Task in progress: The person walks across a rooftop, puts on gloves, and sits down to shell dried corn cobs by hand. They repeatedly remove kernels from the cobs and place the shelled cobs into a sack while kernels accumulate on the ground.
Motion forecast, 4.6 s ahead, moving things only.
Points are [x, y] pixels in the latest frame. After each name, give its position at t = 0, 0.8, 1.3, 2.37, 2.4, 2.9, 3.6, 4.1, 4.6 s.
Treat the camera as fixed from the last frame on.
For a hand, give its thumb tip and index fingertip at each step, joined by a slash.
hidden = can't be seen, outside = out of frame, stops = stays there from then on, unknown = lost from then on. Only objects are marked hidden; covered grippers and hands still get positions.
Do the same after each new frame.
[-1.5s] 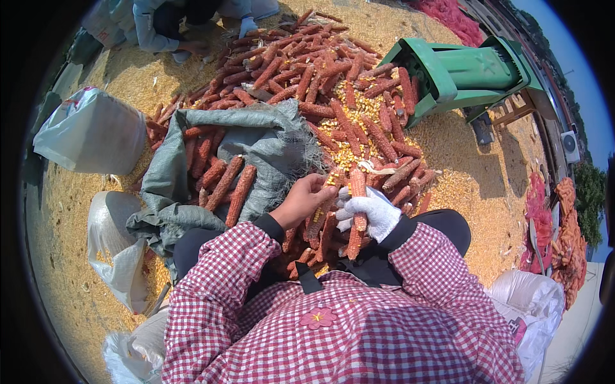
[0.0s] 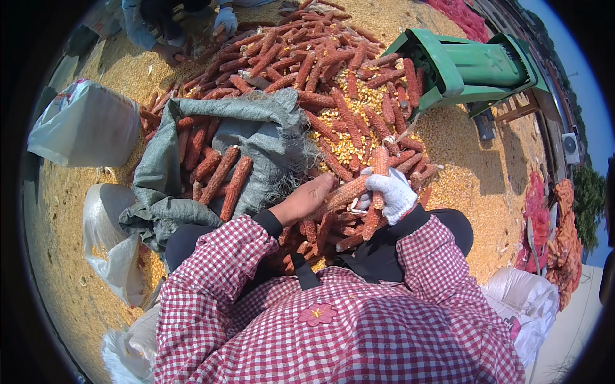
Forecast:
pale orange corn cob: [344, 195] [353, 182] [222, 165] [211, 170] stops
short pinkish corn cob: [380, 173] [385, 164] [364, 166] [335, 200] [333, 199] [339, 189] [224, 137] stops
red corn cob: [372, 219] [373, 212] [359, 211] hidden hidden hidden [340, 189] [340, 190] [346, 179]
left hand: [331, 178]/[335, 179] [346, 185]/[347, 188] [224, 183]/[218, 156] [329, 200]/[322, 196] [329, 198]/[322, 196] [333, 199]/[324, 169] [328, 216]/[320, 175] [328, 177]/[337, 195] [332, 186]/[331, 181]
right hand: [370, 180]/[364, 174] [372, 169]/[367, 164] [354, 159]/[352, 163] [337, 208]/[339, 198] [337, 208]/[340, 198] [357, 194]/[354, 179] [367, 146]/[351, 153] [360, 153]/[355, 164] [371, 150]/[363, 161]

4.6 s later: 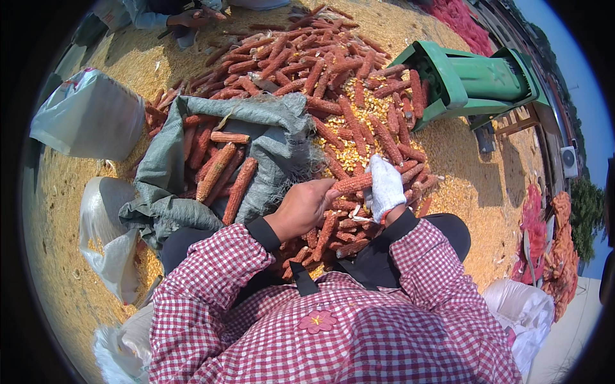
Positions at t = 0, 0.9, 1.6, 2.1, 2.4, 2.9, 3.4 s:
red corn cob: [350, 185] [273, 168] [190, 194] stops
bunch of long red corn cobs: [371, 132] [371, 132] [371, 132] [369, 133] [403, 141] [328, 198] [319, 192]
left hand: [336, 191]/[335, 186] [264, 179]/[266, 165] [279, 172]/[269, 162] [309, 201]/[309, 192] [337, 195]/[341, 184] [326, 185]/[332, 178] [336, 199]/[334, 177]
right hand: [375, 158]/[366, 168] [417, 124]/[419, 121] [362, 137]/[378, 127] [367, 155]/[386, 139] [393, 154]/[391, 147] [336, 207]/[332, 188] [374, 177]/[376, 152]

